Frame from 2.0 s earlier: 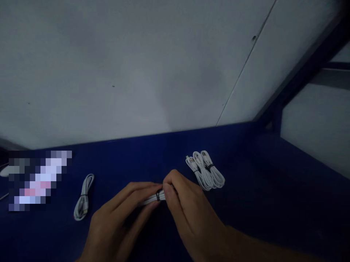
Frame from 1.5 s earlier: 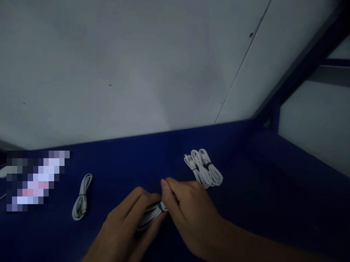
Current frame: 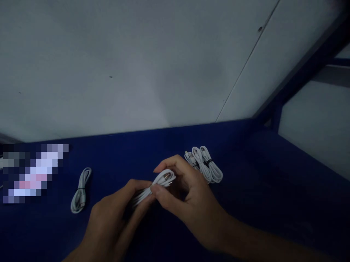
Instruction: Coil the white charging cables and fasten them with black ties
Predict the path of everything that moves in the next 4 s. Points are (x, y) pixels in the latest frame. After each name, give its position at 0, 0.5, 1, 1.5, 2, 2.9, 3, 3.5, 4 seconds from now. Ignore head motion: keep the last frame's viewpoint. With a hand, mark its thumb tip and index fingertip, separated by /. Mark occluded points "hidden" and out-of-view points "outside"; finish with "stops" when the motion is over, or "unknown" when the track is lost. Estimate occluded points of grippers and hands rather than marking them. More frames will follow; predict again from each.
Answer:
coiled white charging cable with black tie: (153, 188) (155, 185) (156, 179) (152, 178) (154, 180) (153, 188) (151, 194) (152, 194) (155, 179)
left hand: (151, 198)/(156, 192) (159, 195)/(156, 221) (158, 192)/(164, 205) (152, 194)/(158, 192) (146, 194)/(150, 185) (140, 196)/(149, 191) (143, 196)/(149, 185) (154, 189)/(152, 177) (145, 173)/(145, 179)
right hand: (151, 188)/(155, 179) (148, 183)/(152, 183) (155, 171)/(145, 174) (151, 182)/(143, 182) (151, 191)/(143, 187) (149, 197)/(147, 200) (148, 202)/(152, 205) (146, 195)/(150, 208) (152, 188)/(153, 170)

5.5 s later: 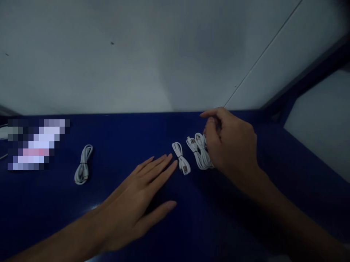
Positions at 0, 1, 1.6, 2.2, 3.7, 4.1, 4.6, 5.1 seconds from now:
coiled white charging cable with black tie: (181, 158) (189, 154) (184, 147) stops
white charging cable with orange USB insert: (84, 164) (84, 164) (78, 156) (156, 161) (145, 167) (146, 175) (143, 172) (138, 166)
black twist tie: (84, 163) (84, 163) (121, 163) (158, 163) (143, 173) (143, 181) (142, 179) (144, 170)
left hand: (173, 204)/(181, 165) (199, 204)/(195, 156) (99, 151)/(71, 129) (154, 151)/(155, 143) (151, 183)/(153, 166) (152, 185)/(151, 167) (150, 180)/(147, 162) (152, 177)/(151, 162)
right hand: (212, 120)/(202, 118) (221, 115)/(211, 114) (204, 125)/(190, 125) (152, 170)/(159, 163) (150, 177)/(152, 173) (141, 186)/(155, 186) (150, 180)/(150, 184) (158, 170)/(152, 173)

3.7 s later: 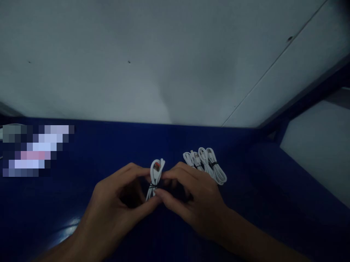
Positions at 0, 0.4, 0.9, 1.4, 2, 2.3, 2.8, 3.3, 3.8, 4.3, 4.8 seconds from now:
white charging cable with orange USB insert: (155, 180) (155, 189) (152, 184) (149, 178) (145, 182) (146, 176) (150, 179) (148, 177) (149, 167) (149, 173) (149, 169)
black twist tie: (153, 186) (153, 195) (151, 192) (156, 183) (154, 181) (153, 183) (156, 177) (159, 174) (161, 171) (164, 173) (163, 176)
left hand: (156, 197)/(159, 179) (158, 200)/(157, 179) (156, 194)/(154, 175) (159, 191)/(158, 175) (155, 188)/(157, 169) (152, 182)/(156, 166) (157, 181)/(154, 184) (156, 175)/(157, 182) (156, 178)/(156, 176) (151, 175)/(158, 175) (155, 183)/(151, 179)
right hand: (157, 190)/(159, 187) (147, 200)/(161, 201) (157, 194)/(156, 199) (166, 183)/(158, 187) (170, 180)/(161, 186) (168, 183)/(164, 195) (170, 177)/(167, 175) (170, 174)/(165, 175) (166, 170)/(168, 185) (167, 174)/(169, 190) (161, 178)/(165, 193)

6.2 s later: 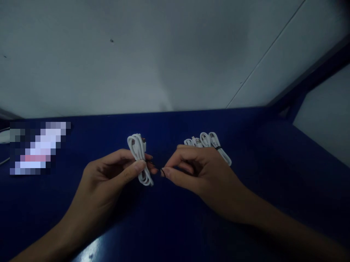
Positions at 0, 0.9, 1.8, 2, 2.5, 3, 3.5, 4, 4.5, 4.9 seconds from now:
white charging cable with orange USB insert: (140, 159) (141, 160) (146, 165) (145, 165) (146, 163) (144, 163) (143, 161) (143, 159) (146, 159) (150, 167)
left hand: (150, 159)/(150, 161) (148, 156)/(151, 160) (150, 167)/(156, 167) (150, 166)/(157, 170) (153, 165)/(156, 167) (149, 160)/(156, 162) (150, 159)/(155, 162) (149, 161)/(153, 165) (153, 164)/(152, 163) (157, 168)/(160, 166)
right hand: (164, 173)/(167, 183) (167, 167)/(165, 162) (161, 155)/(164, 169) (163, 156)/(166, 168) (170, 171)/(169, 183) (166, 162)/(167, 166) (168, 163)/(167, 170) (165, 161)/(169, 169) (168, 158)/(174, 169) (170, 150)/(177, 160)

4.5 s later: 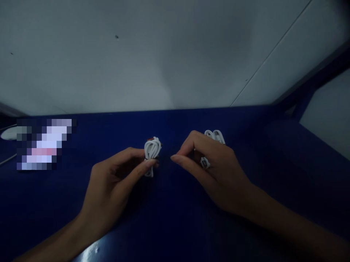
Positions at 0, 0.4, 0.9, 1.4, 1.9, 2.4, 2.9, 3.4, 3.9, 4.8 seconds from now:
white charging cable with orange USB insert: (151, 155) (156, 163) (164, 175) (156, 175) (128, 159) (126, 161) (124, 173) (129, 174) (126, 168) (126, 163)
black twist tie: (164, 159) (161, 161) (162, 172) (173, 144) (163, 157) (163, 158) (160, 166) (156, 171) (155, 170) (165, 150)
left hand: (158, 160)/(157, 159) (162, 164)/(166, 163) (172, 182)/(168, 154) (161, 175)/(167, 162) (148, 151)/(154, 165) (149, 155)/(152, 168) (155, 162)/(152, 173) (154, 166)/(147, 185) (153, 160)/(146, 177) (152, 157)/(148, 171)
right hand: (174, 154)/(180, 165) (175, 147)/(183, 157) (167, 160)/(175, 166) (179, 134)/(186, 147) (173, 154)/(178, 162) (175, 149)/(179, 158) (171, 164)/(172, 170) (164, 173)/(161, 179) (166, 174)/(161, 177) (190, 143)/(177, 144)

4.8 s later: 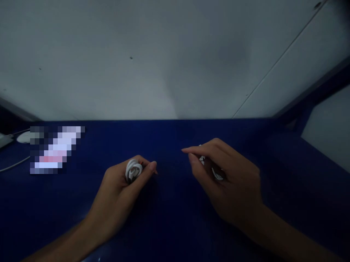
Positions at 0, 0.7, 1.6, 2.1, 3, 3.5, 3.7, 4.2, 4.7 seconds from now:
white charging cable with orange USB insert: (133, 171) (143, 176) (159, 185) (164, 190) (159, 186) (162, 185) stops
black twist tie: (171, 160) (164, 161) (167, 153) stops
left hand: (158, 166)/(153, 180) (145, 154)/(158, 153) (171, 177)/(173, 165) (173, 179)/(182, 161) (165, 177)/(168, 164) (162, 172)/(163, 167) (156, 163)/(162, 160) (170, 180)/(172, 161) (168, 178)/(169, 157)
right hand: (195, 155)/(182, 156) (167, 188)/(155, 177) (169, 170)/(164, 170) (166, 175)/(170, 175) (165, 171)/(167, 172) (167, 169)/(167, 173) (166, 172)/(169, 172) (168, 174)/(173, 172) (168, 171)/(170, 170)

